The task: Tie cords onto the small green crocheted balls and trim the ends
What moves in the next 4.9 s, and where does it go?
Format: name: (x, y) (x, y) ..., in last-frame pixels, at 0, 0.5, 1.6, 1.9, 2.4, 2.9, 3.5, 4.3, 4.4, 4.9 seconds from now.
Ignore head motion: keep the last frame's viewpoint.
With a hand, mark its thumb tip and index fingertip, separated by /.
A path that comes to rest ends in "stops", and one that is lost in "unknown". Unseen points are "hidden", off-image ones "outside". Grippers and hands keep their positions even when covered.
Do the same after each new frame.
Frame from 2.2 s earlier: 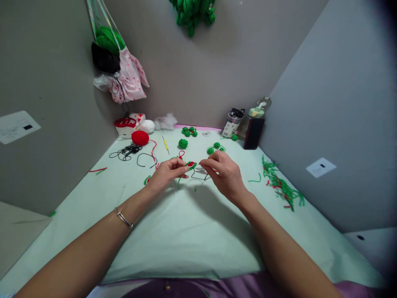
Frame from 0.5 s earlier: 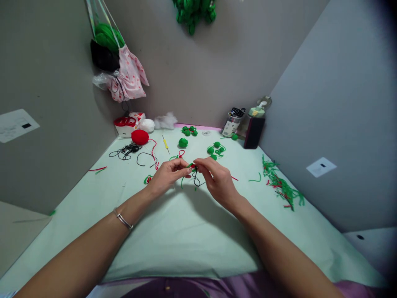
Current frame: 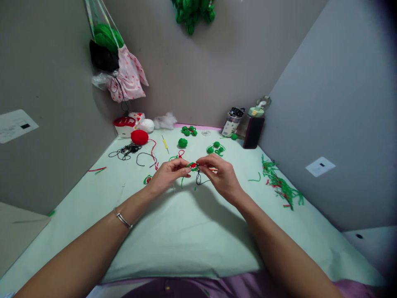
green and red crocheted piece: (193, 166) (190, 169) (190, 166) (189, 167) (188, 164) (187, 161) (189, 164) (189, 164) (189, 163) (192, 169)
black cord with needle: (199, 178) (194, 180) (189, 181) (189, 181) (200, 183) (212, 196) (190, 178) (193, 179) stops
left hand: (192, 169)/(192, 169) (194, 172)/(190, 175) (193, 170)/(187, 173) (193, 170)/(187, 174) (187, 167)/(182, 170) (187, 165)/(184, 167) (190, 168)/(187, 169) (187, 169)/(188, 170) (186, 169)/(188, 169) (186, 172)/(192, 172)
right hand: (200, 166)/(197, 165) (199, 173)/(190, 174) (197, 177)/(185, 176) (197, 173)/(190, 174) (211, 183)/(211, 190) (220, 183)/(218, 189) (201, 169)/(198, 174) (194, 171)/(196, 177) (194, 171)/(196, 179) (196, 166)/(194, 172)

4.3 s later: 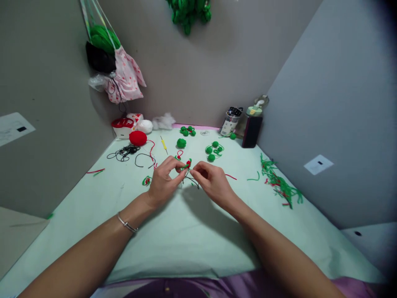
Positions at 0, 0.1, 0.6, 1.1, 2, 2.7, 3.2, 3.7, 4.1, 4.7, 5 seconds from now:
black cord with needle: (192, 180) (191, 179) (191, 182) (190, 180) (188, 181) (214, 164) (221, 165) (197, 183) (194, 185) (193, 182) (201, 177)
left hand: (186, 169)/(187, 170) (185, 169)/(187, 169) (184, 173)/(190, 172) (188, 166)/(187, 166) (192, 172)/(191, 169) (186, 169)/(182, 167) (183, 164)/(182, 165) (184, 162)/(185, 161) (183, 162)/(184, 158) (190, 169)/(186, 171) (185, 165)/(181, 164)
right hand: (192, 171)/(194, 178) (192, 171)/(194, 179) (194, 166)/(192, 173) (189, 171)/(191, 171) (195, 170)/(189, 171) (232, 143)/(233, 150) (229, 146)/(228, 143) (195, 167)/(198, 174) (194, 169)/(198, 176) (194, 167)/(194, 170) (199, 164)/(195, 163)

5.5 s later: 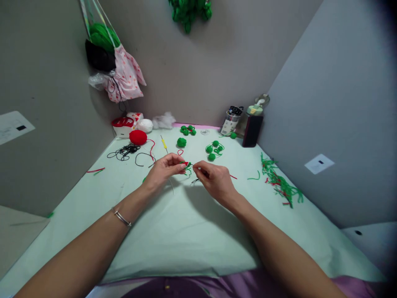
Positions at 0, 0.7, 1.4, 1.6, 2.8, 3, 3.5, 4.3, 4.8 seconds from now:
green and red crocheted piece: (187, 166) (190, 171) (195, 185) (195, 181) (197, 175) (191, 167) (188, 168) (186, 166) (188, 169)
black cord with needle: (196, 179) (200, 181) (202, 189) (200, 188) (201, 186) (195, 182) (188, 176) (193, 207) (195, 208)
left hand: (186, 165)/(184, 163) (188, 169)/(189, 167) (195, 180)/(196, 180) (195, 178)/(195, 177) (196, 175)/(193, 172) (191, 168)/(187, 166) (188, 170)/(183, 167) (185, 165)/(185, 162) (187, 169)/(187, 167)
right hand: (197, 169)/(194, 173) (200, 169)/(197, 173) (199, 180)/(198, 185) (198, 178)/(198, 181) (199, 165)/(200, 173) (199, 164)/(197, 165) (187, 185)/(181, 189) (198, 165)/(196, 170) (200, 164)/(200, 170)

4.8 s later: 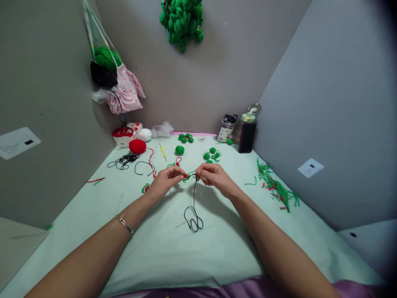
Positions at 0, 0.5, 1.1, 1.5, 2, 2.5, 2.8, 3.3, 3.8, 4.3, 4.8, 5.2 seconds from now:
green and red crocheted piece: (185, 176) (182, 171) (182, 173) (181, 168) (183, 170) (185, 171) (180, 168) (155, 158) (160, 154) stops
green and red crocheted piece: (146, 189) (146, 189) (146, 189) (146, 189) (146, 189) (146, 189) (146, 189) (146, 189) (151, 189) (173, 167) (178, 171) (178, 172)
black cord with needle: (193, 215) (193, 215) (193, 215) (193, 215) (193, 215) (193, 215) (193, 215) (191, 198) (187, 207) (191, 197) stops
orange thread snips: hidden (201, 176) (198, 175) (193, 170) (191, 172) (190, 173) (208, 164) (220, 167) stops
left hand: (185, 177)/(185, 175) (182, 171)/(180, 169) (183, 173)/(179, 171) (181, 169)/(178, 168) (183, 170)/(180, 169) (184, 171)/(181, 170) (180, 169)/(177, 166) (152, 160)/(150, 158) (156, 187)/(154, 184) (175, 166)/(175, 165) (181, 168)/(180, 169) (183, 169)/(181, 171)
right hand: (197, 171)/(197, 177) (205, 178)/(203, 177) (188, 179)/(189, 184) (193, 173)/(193, 171) (191, 175)/(191, 173) (192, 175)/(189, 173) (207, 166)/(206, 160) (186, 227)/(188, 227) (185, 192)/(183, 192) (193, 171)/(191, 171) (192, 176)/(190, 180) (193, 178)/(191, 183)

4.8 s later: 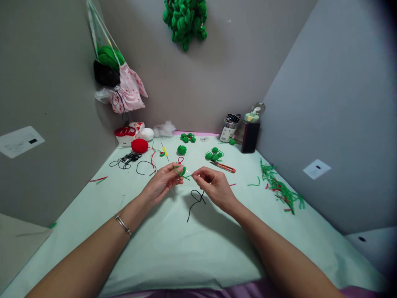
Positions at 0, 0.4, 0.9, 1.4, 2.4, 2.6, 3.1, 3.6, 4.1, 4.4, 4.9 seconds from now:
green and red crocheted piece: (182, 171) (182, 172) (185, 174) (186, 176) (197, 194) (194, 190) (193, 192) (193, 191) (181, 177) (182, 175) (184, 173)
black cord with needle: (197, 198) (196, 198) (197, 198) (197, 198) (200, 189) (204, 178) (217, 172) (217, 172) (214, 165) (213, 171) (194, 194)
left hand: (184, 168)/(183, 169) (186, 169)/(184, 171) (186, 172)/(187, 171) (189, 175)/(187, 174) (199, 193)/(194, 191) (196, 189)/(192, 188) (194, 190)/(191, 189) (194, 190)/(191, 190) (185, 178)/(183, 172) (185, 173)/(182, 170) (186, 173)/(182, 169)
right hand: (195, 177)/(193, 180) (196, 179)/(194, 183) (195, 176)/(194, 179) (193, 176)/(192, 180) (207, 162)/(207, 167) (218, 155)/(220, 159) (248, 153)/(250, 154) (247, 151)/(249, 152) (249, 146)/(251, 147) (247, 144)/(247, 145) (193, 179)/(192, 182)

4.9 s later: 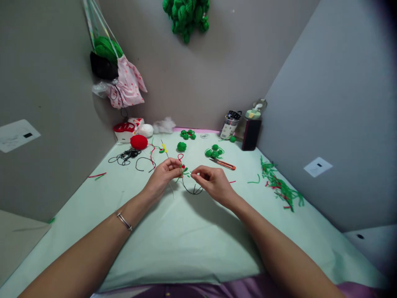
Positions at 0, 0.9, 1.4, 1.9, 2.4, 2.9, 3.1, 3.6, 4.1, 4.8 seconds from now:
green and red crocheted piece: (184, 169) (187, 171) (187, 171) (188, 171) (188, 173) (189, 174) (192, 178) (188, 171) (193, 176) (192, 180)
black cord with needle: (194, 190) (194, 191) (194, 191) (195, 192) (195, 192) (195, 187) (189, 192) (190, 195) (192, 192) (197, 177)
left hand: (186, 169)/(182, 165) (188, 173)/(185, 170) (188, 172)/(184, 170) (187, 174)/(184, 171) (188, 176)/(185, 173) (189, 175)/(188, 173) (192, 177)/(192, 175) (186, 173)/(187, 171) (193, 178)/(193, 176) (194, 178)/(192, 176)
right hand: (193, 176)/(192, 179) (194, 175)/(192, 179) (194, 176)/(193, 181) (195, 178)/(193, 182) (195, 178)/(194, 183) (200, 169)/(194, 169) (196, 177)/(190, 173) (199, 177)/(198, 184) (202, 165)/(202, 169) (210, 155)/(212, 158)

